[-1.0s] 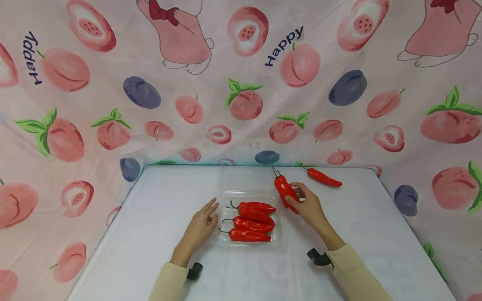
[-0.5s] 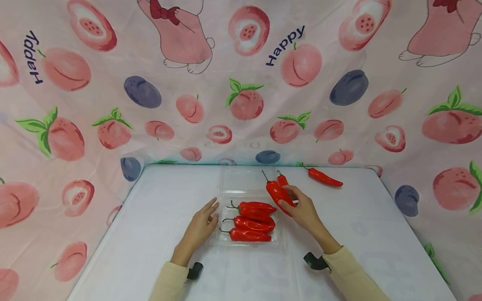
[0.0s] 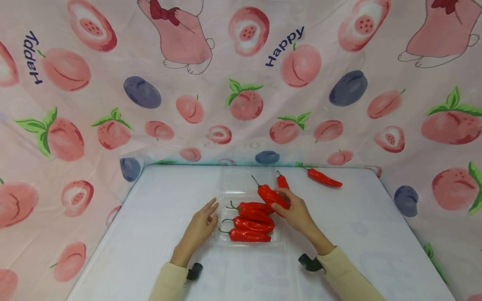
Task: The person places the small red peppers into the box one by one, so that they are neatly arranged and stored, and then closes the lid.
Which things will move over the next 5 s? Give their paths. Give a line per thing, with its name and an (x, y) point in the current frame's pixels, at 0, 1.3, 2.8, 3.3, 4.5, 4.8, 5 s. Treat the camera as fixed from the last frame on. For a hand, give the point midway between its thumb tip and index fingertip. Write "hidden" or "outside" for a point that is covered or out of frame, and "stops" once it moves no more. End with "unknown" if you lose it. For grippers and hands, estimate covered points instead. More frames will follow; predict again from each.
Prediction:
red pepper: (272, 197) (258, 200) stops
right hand: (275, 198) (263, 200) (263, 199) (267, 195) (297, 186) (303, 181) (307, 178)

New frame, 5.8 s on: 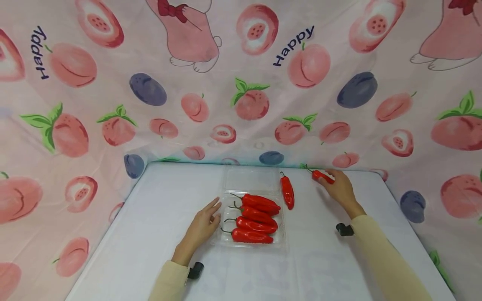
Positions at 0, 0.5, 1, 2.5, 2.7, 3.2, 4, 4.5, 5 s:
red pepper: (325, 178) (324, 178) (324, 177) (326, 182) (325, 183) (320, 183) (308, 193) (298, 199) (290, 205)
right hand: (324, 174) (326, 175) (325, 177) (326, 182) (325, 183) (319, 183) (305, 192) (297, 198) (288, 205)

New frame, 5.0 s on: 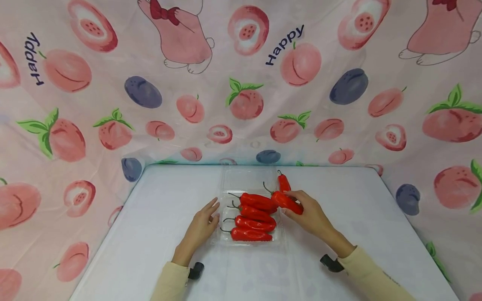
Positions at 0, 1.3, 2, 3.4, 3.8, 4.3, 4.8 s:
red pepper: (287, 202) (267, 216) (258, 223) (254, 233) (256, 233) stops
right hand: (285, 202) (265, 216) (257, 224) (253, 234) (257, 230) (264, 220) (270, 210)

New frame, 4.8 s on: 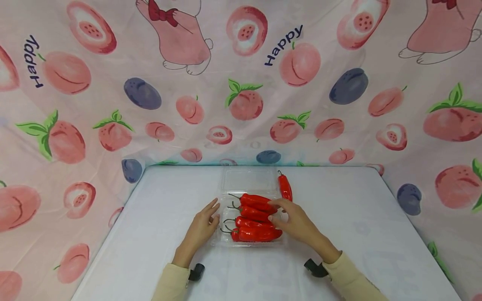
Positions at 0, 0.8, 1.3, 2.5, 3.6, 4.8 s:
red pepper: (285, 189) (285, 189) (285, 189) (285, 190) (285, 186) (295, 183)
right hand: (271, 211) (284, 195) (289, 190) (290, 186) (289, 187) (301, 184)

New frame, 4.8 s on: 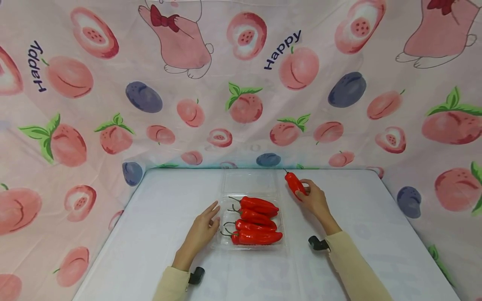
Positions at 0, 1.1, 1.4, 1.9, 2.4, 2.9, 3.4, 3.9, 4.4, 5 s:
red pepper: (295, 186) (295, 186) (293, 188) (289, 192) (284, 195) (275, 199) (266, 203) (262, 209) (259, 216) (258, 220)
right hand: (301, 186) (301, 188) (299, 189) (295, 195) (289, 198) (280, 202) (271, 206) (267, 211) (265, 217) (263, 221)

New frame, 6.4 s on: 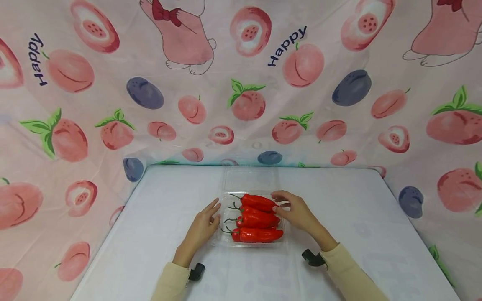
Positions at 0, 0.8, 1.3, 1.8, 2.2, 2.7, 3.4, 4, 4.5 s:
clear plastic box lid: (251, 178) (251, 178) (251, 178) (251, 178) (251, 178) (251, 178) (250, 177) (251, 173) (251, 168)
right hand: (274, 201) (282, 189) (283, 185) stops

